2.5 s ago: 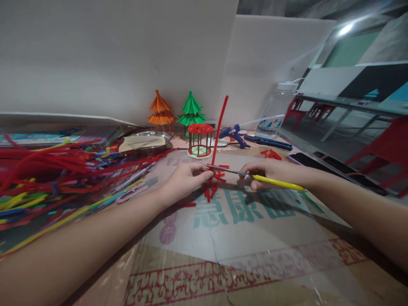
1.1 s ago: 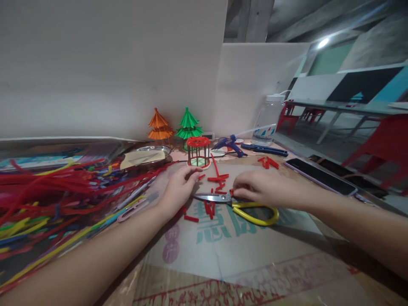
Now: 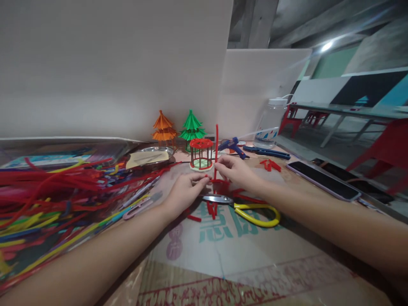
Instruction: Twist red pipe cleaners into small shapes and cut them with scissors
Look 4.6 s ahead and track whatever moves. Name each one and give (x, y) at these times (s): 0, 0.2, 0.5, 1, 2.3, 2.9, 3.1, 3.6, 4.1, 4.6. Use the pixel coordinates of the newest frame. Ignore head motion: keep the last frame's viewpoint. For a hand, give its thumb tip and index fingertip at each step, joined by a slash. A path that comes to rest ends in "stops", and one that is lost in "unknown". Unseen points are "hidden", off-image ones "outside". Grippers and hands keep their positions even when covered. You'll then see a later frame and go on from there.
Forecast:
long red pipe cleaner: (216, 151) (208, 153) (210, 154) (213, 154) (208, 155) stops
right hand: (215, 165)/(219, 172) (208, 171)/(211, 178) (208, 174)/(210, 178) stops

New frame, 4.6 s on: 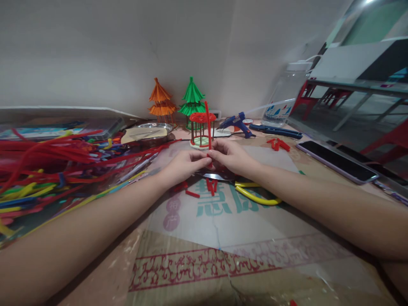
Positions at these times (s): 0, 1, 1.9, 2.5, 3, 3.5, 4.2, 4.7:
scissors with yellow and red handles: (237, 184) (237, 184) (237, 183) (269, 154) (259, 167) stops
right hand: (207, 152)/(211, 154) (213, 145)/(216, 149) (257, 186)/(230, 174) (261, 164)/(252, 154) (252, 178)/(245, 170) (253, 179)/(248, 174) stops

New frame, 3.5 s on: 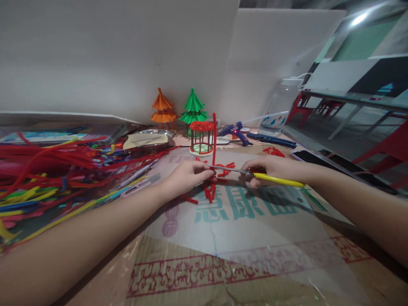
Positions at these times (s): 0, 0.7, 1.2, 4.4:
scissors with yellow and red handles: (255, 175) (256, 175) (256, 175) (243, 193)
long red pipe cleaner: (214, 142) (214, 142) (214, 142) (221, 150)
left hand: (215, 173)/(216, 179) (214, 174)/(216, 179) (214, 173)/(216, 179) (207, 162)/(207, 165)

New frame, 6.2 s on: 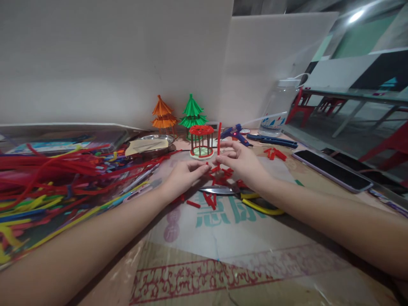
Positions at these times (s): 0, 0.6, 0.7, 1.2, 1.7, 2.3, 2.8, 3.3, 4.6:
scissors with yellow and red handles: (242, 196) (242, 196) (242, 196) (242, 196) (242, 196) (242, 196) (242, 196) (240, 193) (250, 175)
long red pipe cleaner: (219, 142) (217, 147) (221, 147) (219, 149) (218, 150) (216, 149) (212, 149) (210, 148) (214, 146)
right hand: (216, 158)/(217, 150) (211, 162)/(215, 165) (211, 163)/(214, 164) (210, 165)/(214, 166) (210, 165)/(215, 167) (211, 161)/(213, 161) unknown

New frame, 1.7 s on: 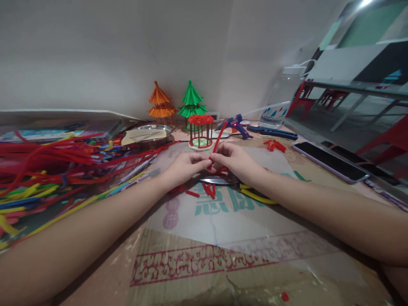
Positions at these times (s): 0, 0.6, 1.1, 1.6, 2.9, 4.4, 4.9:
scissors with yellow and red handles: (241, 187) (241, 187) (241, 187) (239, 183) (251, 164) (248, 164) (249, 169)
long red pipe cleaner: (218, 140) (216, 139) (212, 139) (210, 137) (213, 136) (224, 144) (224, 144)
left hand: (214, 163)/(215, 166) (214, 163)/(214, 166) (212, 161)/(212, 165) (211, 158)/(209, 164) (212, 160)/(212, 164) (213, 156)/(211, 162) (202, 153)/(204, 156)

